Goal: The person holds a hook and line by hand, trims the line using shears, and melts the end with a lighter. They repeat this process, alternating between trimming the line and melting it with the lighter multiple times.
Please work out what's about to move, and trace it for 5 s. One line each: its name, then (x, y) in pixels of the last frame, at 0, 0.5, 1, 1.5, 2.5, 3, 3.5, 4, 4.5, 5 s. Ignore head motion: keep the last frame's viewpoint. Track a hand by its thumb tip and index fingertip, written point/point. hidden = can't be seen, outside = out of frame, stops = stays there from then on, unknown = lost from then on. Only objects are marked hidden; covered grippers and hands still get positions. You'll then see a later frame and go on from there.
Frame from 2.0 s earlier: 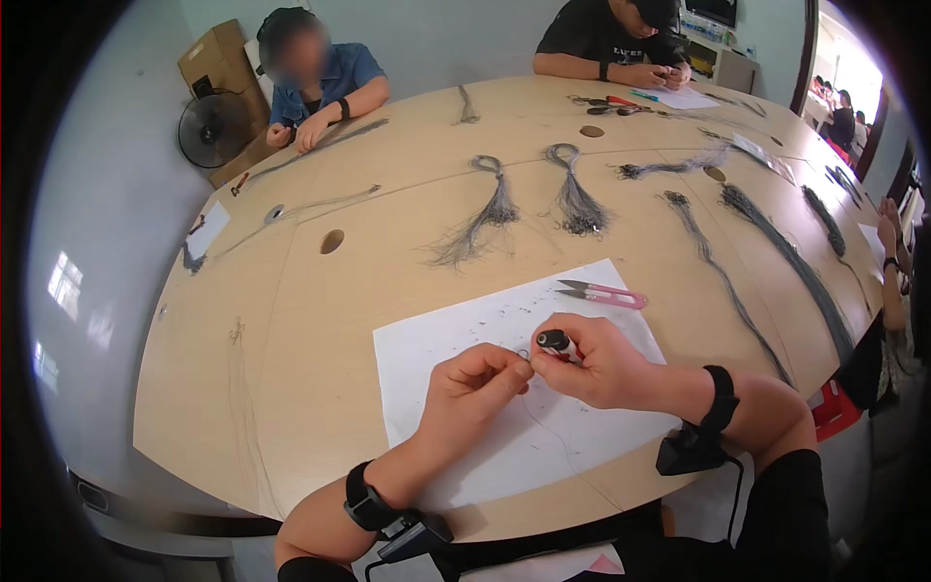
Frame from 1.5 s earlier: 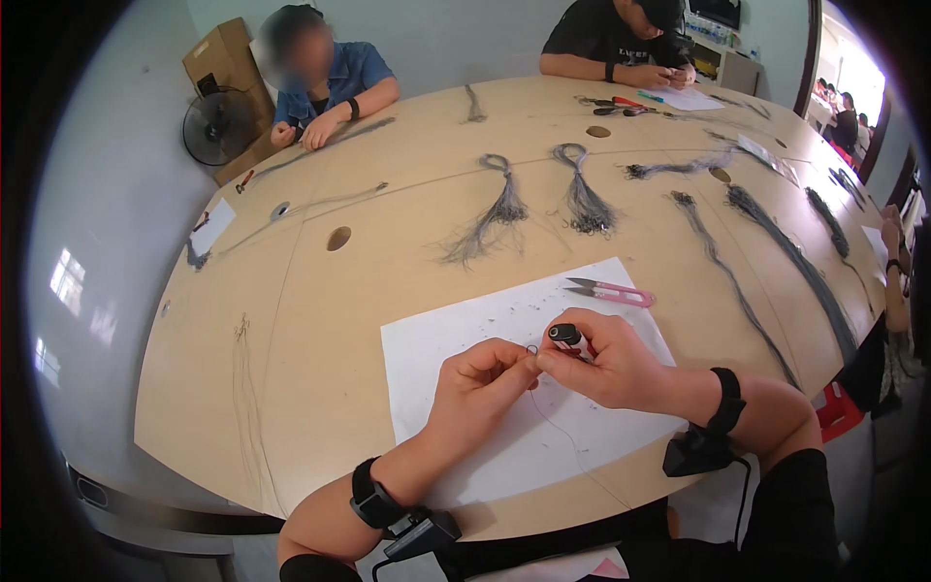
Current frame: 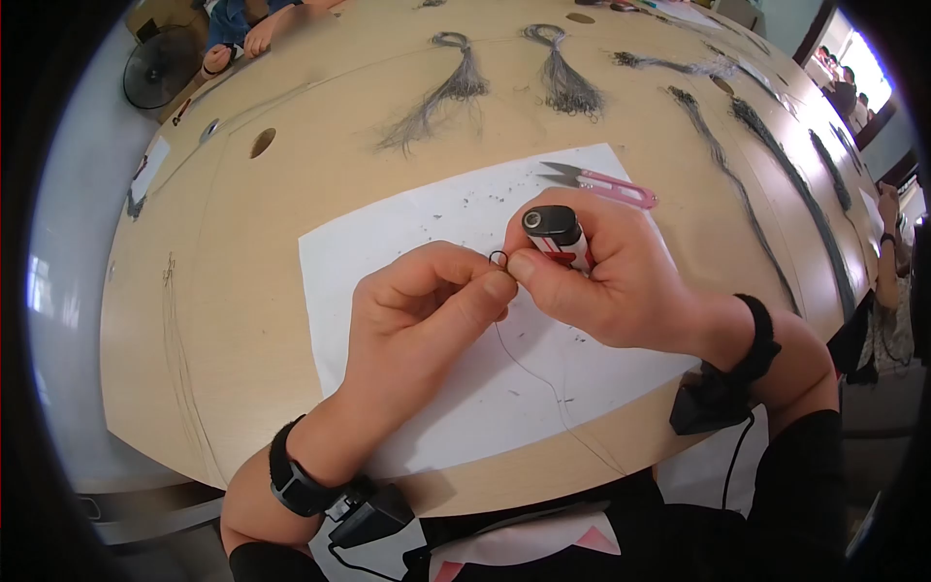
fishing hook with line: (500, 260) (483, 241) (486, 243) (497, 259) (501, 271) (500, 271) (499, 268) stops
white, red and black lighter: (560, 239) (554, 195) (540, 234) (567, 242) (558, 274) (552, 274) (548, 270) (548, 270) (554, 261) (558, 264)
left hand: (494, 288)/(502, 278) (479, 264)/(492, 265) (481, 268)/(490, 262) (493, 284)/(499, 278) (499, 293)/(504, 292) (499, 297)/(505, 292) (497, 294)/(508, 289) (496, 297)/(507, 288) (495, 292)/(504, 292) (491, 288)/(501, 284)
right hand: (521, 260)/(523, 257) (552, 215)/(530, 224) (543, 196)/(528, 277) (521, 269)/(526, 251) (531, 298)/(530, 264) (529, 286)/(530, 266) (528, 293)/(527, 264) (528, 290)/(524, 261) (527, 286)/(520, 262) (526, 286)/(515, 259)

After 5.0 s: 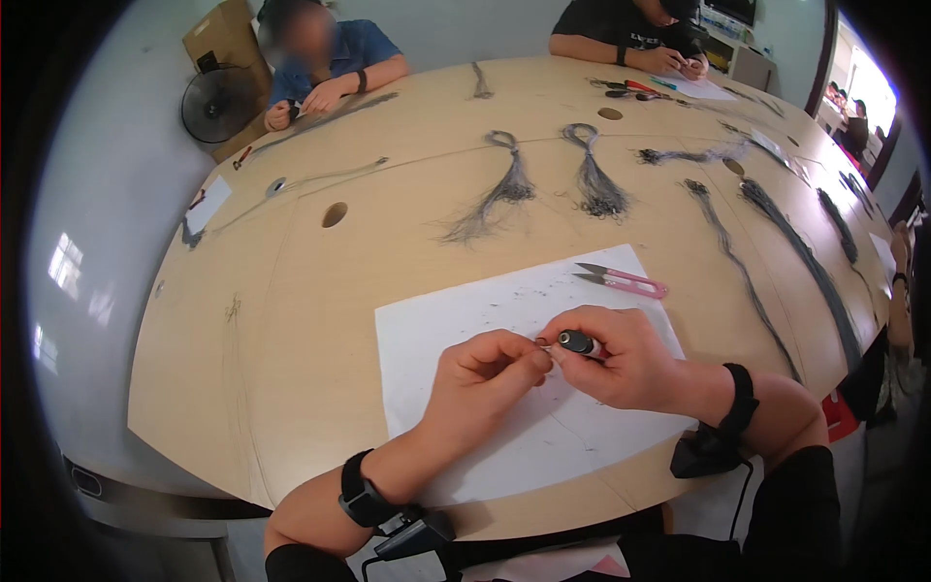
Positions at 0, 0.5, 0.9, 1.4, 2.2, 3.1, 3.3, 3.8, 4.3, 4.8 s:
fishing hook with line: (541, 343) (544, 354) (545, 357) (544, 355) (541, 343) (537, 339) (541, 340) (530, 333) stops
white, red and black lighter: (583, 345) (587, 354) (589, 370) (588, 364) (588, 355) (598, 332) (589, 358) (622, 302) (665, 304) (672, 317)
left hand: (538, 360)/(544, 358) (541, 368)/(547, 367) (543, 372)/(550, 370) (541, 369)/(547, 369) (538, 361)/(545, 359) (536, 356)/(543, 353) (538, 357)/(544, 358) (529, 348)/(534, 351) stops
right hand: (562, 359)/(555, 341) (558, 371)/(564, 349) (555, 380)/(569, 357) (560, 379)/(565, 354) (560, 367)/(570, 343) (577, 340)/(576, 329) (570, 355)/(568, 339) (625, 303)/(631, 288) (674, 325)/(681, 299) (623, 286)/(623, 269)

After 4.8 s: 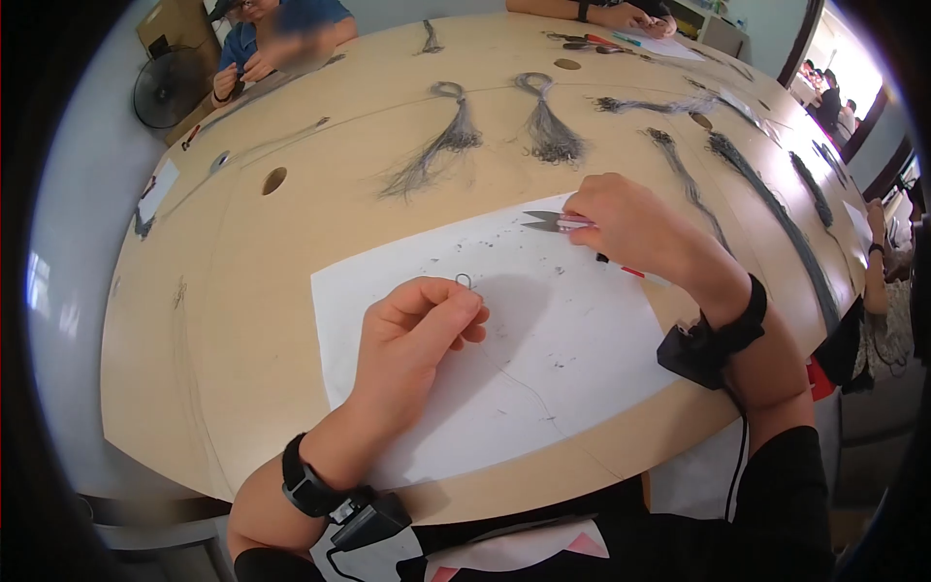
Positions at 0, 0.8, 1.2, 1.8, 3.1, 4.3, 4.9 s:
fishing hook with line: (465, 282) (487, 299) (494, 308) (484, 298) stops
pink-handled thread shears: (567, 223) (530, 274) (529, 283) (529, 300) (533, 295) (532, 382) (514, 511)
left hand: (465, 300)/(474, 301) (486, 317)/(495, 315) (494, 328)/(503, 325) (484, 320)/(492, 316) stops
right hand: (581, 234)/(580, 216) (512, 310)/(523, 295) (517, 316)/(521, 302) (516, 315)/(505, 288) (529, 306)/(511, 288) (535, 357)/(516, 340) (526, 464)/(492, 453)

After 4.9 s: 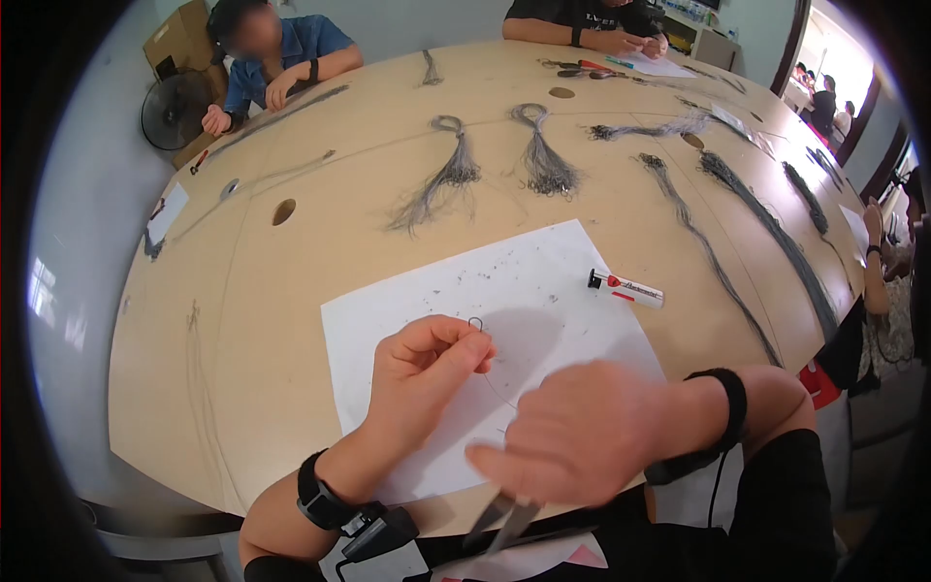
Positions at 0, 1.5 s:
pink-handled thread shears: (509, 515) (523, 273)
right hand: (520, 473)/(488, 462) (508, 306)/(508, 295)

